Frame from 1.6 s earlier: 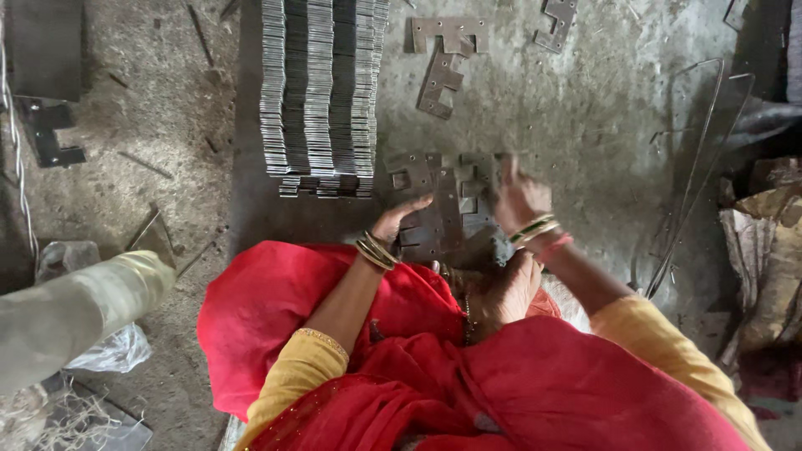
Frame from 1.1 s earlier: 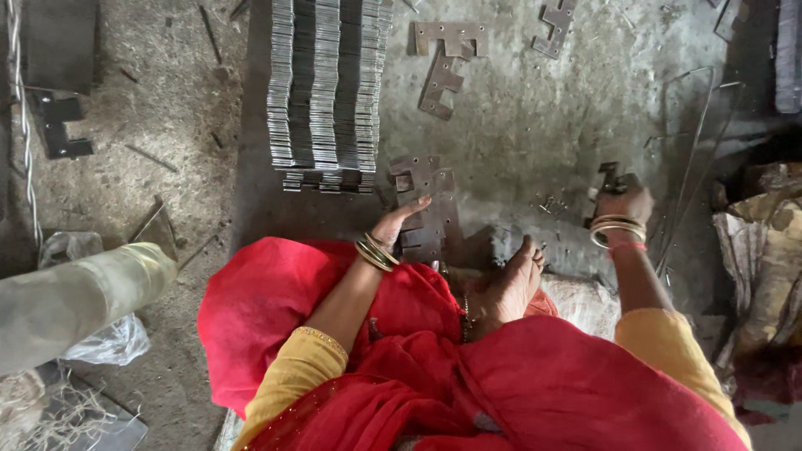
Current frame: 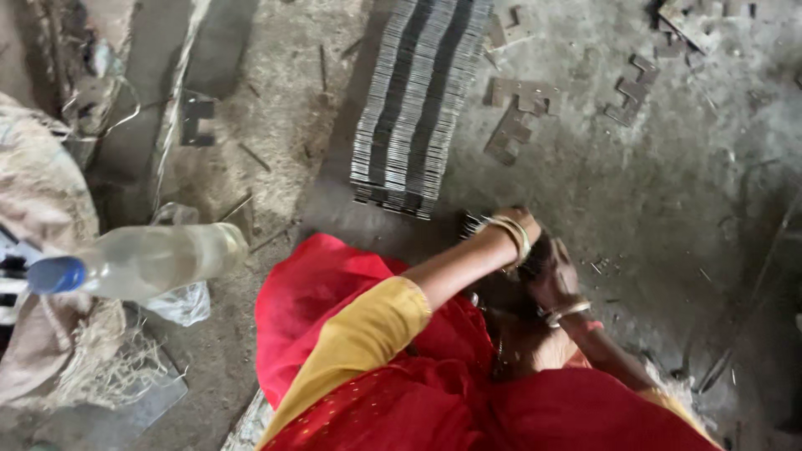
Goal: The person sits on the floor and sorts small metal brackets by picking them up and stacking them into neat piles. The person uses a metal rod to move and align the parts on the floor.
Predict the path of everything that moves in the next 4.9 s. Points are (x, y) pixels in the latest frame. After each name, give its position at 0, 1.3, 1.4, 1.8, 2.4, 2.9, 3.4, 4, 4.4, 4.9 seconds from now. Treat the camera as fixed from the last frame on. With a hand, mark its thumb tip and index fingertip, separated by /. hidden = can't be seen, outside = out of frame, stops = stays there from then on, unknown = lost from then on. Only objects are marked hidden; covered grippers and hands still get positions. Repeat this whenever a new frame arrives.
small stack of E-shaped metal brackets: (491, 238) (511, 240) (512, 238) (520, 235) (521, 208) (527, 209) stops
left hand: (528, 258)/(527, 239) (485, 194)/(487, 187) (482, 195)/(491, 190) (509, 206)/(506, 195) (360, 166)/(354, 151) (356, 154)/(357, 147) (342, 154)/(331, 143) (368, 148)/(364, 128) (368, 150)/(361, 131) (364, 155)/(352, 131)
right hand: (521, 264)/(538, 226) (529, 261)/(561, 213) (528, 261)/(561, 213) (526, 257)/(555, 213) (525, 250)/(536, 218) (522, 254)/(531, 239) (418, 190)/(416, 169) (415, 187)/(389, 146) (401, 216)/(388, 150) (387, 227)/(386, 152)

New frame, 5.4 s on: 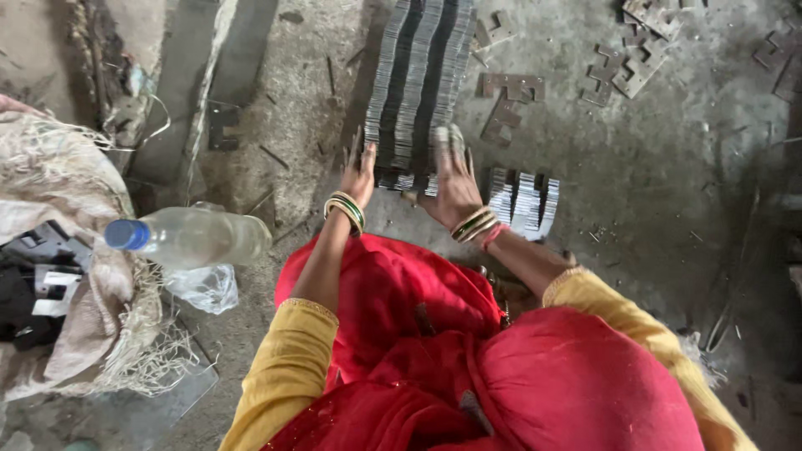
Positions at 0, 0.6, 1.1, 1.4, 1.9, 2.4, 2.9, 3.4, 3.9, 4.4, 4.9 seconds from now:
loose bunch of E-shaped metal brackets: hidden hidden hidden hidden (511, 101) (506, 132) (522, 125) (532, 132) (526, 110) (558, 145) (550, 166)
E-shaped metal bracket: (513, 85) (513, 85) (513, 85) (536, 77) (647, 176) (647, 176) (647, 176) (647, 176) (647, 176) (647, 176) (635, 200)
E-shaped metal bracket: (501, 121) (501, 121) (501, 121) (501, 121) (519, 93) hidden hidden hidden hidden hidden hidden
E-shaped metal bracket: hidden hidden hidden hidden hidden hidden (585, 146) (662, 144) (757, 142) stops
left hand: (370, 148)/(359, 132) (371, 143)/(373, 143) (373, 144)/(364, 133) (398, 150)/(375, 127) (500, 97)/(484, 83) (485, 116)/(484, 101) (506, 102)/(495, 108) (505, 105)/(493, 108) (512, 89)/(500, 93) (558, 121)/(548, 113) (562, 153)/(550, 138)
right hand: (402, 200)/(442, 133) (492, 223)/(493, 176) (565, 112)/(561, 96) (551, 89)/(548, 73) (542, 122)/(537, 104) (557, 122)/(553, 100) (609, 161)/(616, 152) (585, 152)/(584, 140) (595, 152)/(595, 145) (618, 190)/(620, 174) (616, 236)/(631, 214)

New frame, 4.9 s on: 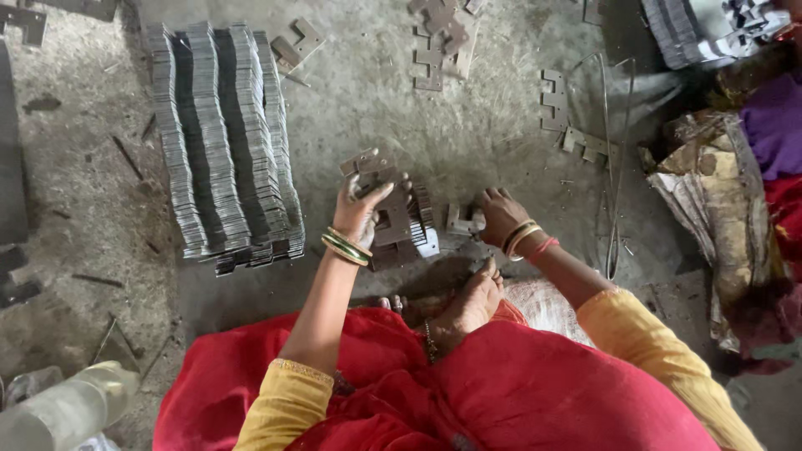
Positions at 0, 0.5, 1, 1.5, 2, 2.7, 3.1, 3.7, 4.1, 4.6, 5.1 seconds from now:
bent metal rod: (615, 163) (615, 163) (633, 132) (594, 46) outside (532, 17) outside outside (609, 33) (678, 80) (595, 146)
loose bunch of E-shaped metal brackets: (382, 198) (389, 215) (349, 268) (370, 283) (374, 285) (377, 272) (379, 271) (379, 266) (371, 270) (386, 267) (391, 262)
left hand: (386, 184)/(371, 166) (363, 184)/(396, 192) (346, 273)/(356, 254) (367, 283)/(376, 267) (368, 287)/(376, 270) (378, 273)/(385, 258) (372, 280)/(380, 268) (385, 267)/(389, 253) (381, 270)/(386, 255) (390, 270)/(397, 252) (395, 263)/(392, 245)
right hand: (476, 228)/(480, 203) (460, 191)/(463, 163) (614, 224)/(627, 221) (562, 116)/(573, 106) outside/(584, 0) (533, 94)/(548, 79) (521, 29)/(536, 6) (575, 132)/(599, 110) (586, 99)/(608, 92) (658, 154)/(675, 148) (611, 210)/(627, 190)

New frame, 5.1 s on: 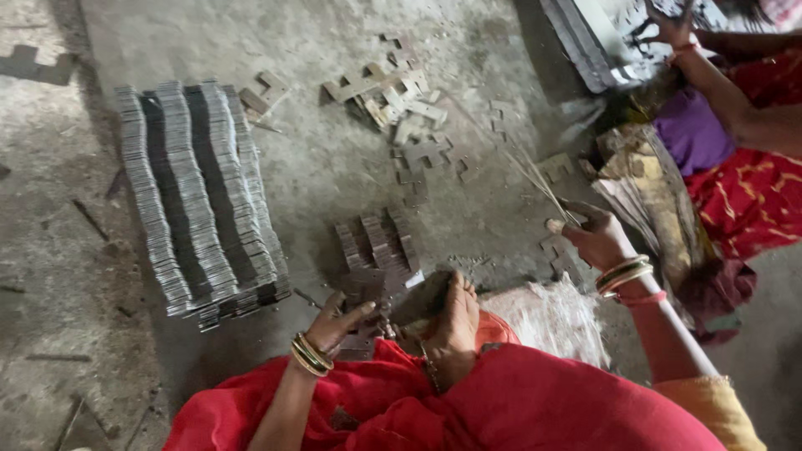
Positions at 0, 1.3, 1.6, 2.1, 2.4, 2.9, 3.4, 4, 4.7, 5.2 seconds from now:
bent metal rod: (526, 169) (548, 72) (544, 55) (509, 124) (480, 122) stops
loose bunch of E-shaped metal brackets: (362, 307) (339, 326) (332, 331) (353, 320) (347, 323) (365, 310) (346, 298) (343, 309) (351, 306) (348, 312)
left hand: (367, 307)/(360, 289) (339, 323)/(335, 308) (334, 340)/(342, 320) (343, 341)/(355, 320) (345, 340)/(357, 319) (372, 312)/(357, 302) (347, 305)/(334, 279) (325, 299)/(334, 286) (341, 302)/(345, 283) (346, 301)/(357, 292)
right hand: (552, 222)/(562, 203) (550, 130)/(566, 119) (539, 106)/(547, 108) (542, 201)/(552, 172) (568, 246)/(575, 234) (506, 240)/(506, 226) (528, 275)/(529, 266) (522, 279)/(533, 273) (514, 207)/(516, 197) (434, 202)/(427, 190)

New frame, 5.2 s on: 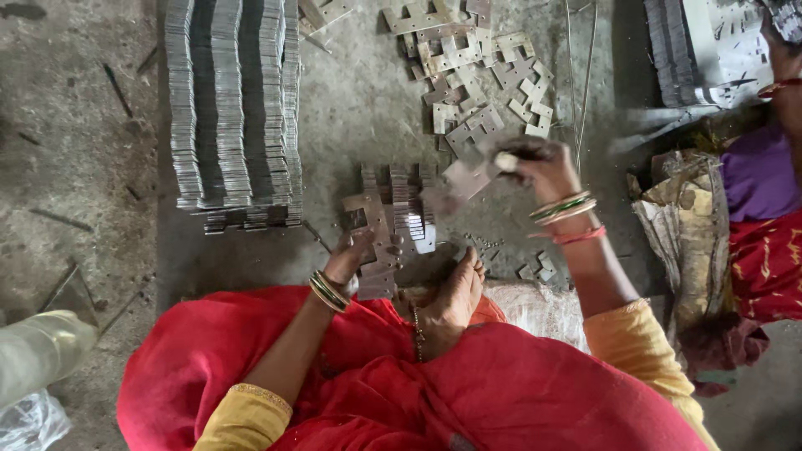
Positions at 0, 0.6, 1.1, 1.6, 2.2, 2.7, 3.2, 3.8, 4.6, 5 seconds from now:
loose bunch of E-shaped metal brackets: (371, 241) (360, 234) (359, 229) (355, 245) (358, 227) (357, 244) (352, 244) (364, 231) (363, 231) (350, 236)
left hand: (374, 228)/(384, 223) (362, 224)/(355, 219) (324, 199)/(364, 204) (323, 207)/(348, 212) (339, 207)/(353, 205) (342, 215)/(362, 218) (345, 221)/(349, 217) (334, 192)/(369, 201) (327, 191)/(379, 205) (319, 206)/(346, 208)
right hand: (505, 157)/(502, 142) (490, 138)/(498, 133) (462, 153)/(458, 122) (467, 115)/(467, 95) (448, 165)/(438, 135) (488, 147)/(478, 123) (452, 104)/(465, 79) (463, 164)/(462, 145) (436, 163)/(452, 123) (452, 131)/(478, 114)

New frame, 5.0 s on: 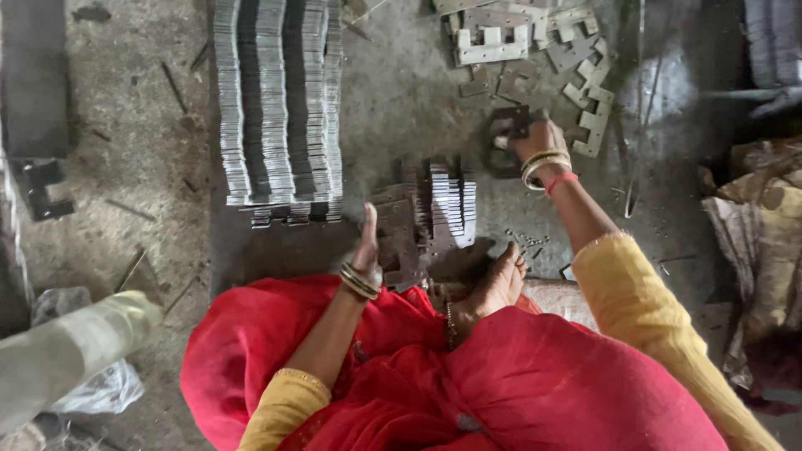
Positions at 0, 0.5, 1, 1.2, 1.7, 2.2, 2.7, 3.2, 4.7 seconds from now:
left hand: (366, 208)/(393, 210) (394, 219)/(406, 216) (396, 217)/(407, 220) (396, 227)/(408, 217) (398, 220)/(409, 223) (398, 219)/(415, 225) (400, 218)/(410, 221) (384, 220)/(388, 214) (387, 223)/(392, 221)
right hand: (505, 136)/(534, 119) (488, 103)/(497, 75) (516, 114)/(518, 90) (546, 88)/(549, 73) (522, 95)/(523, 82) (523, 77)/(525, 60) (518, 139)/(516, 124) (506, 118)/(523, 86) (522, 38)/outside

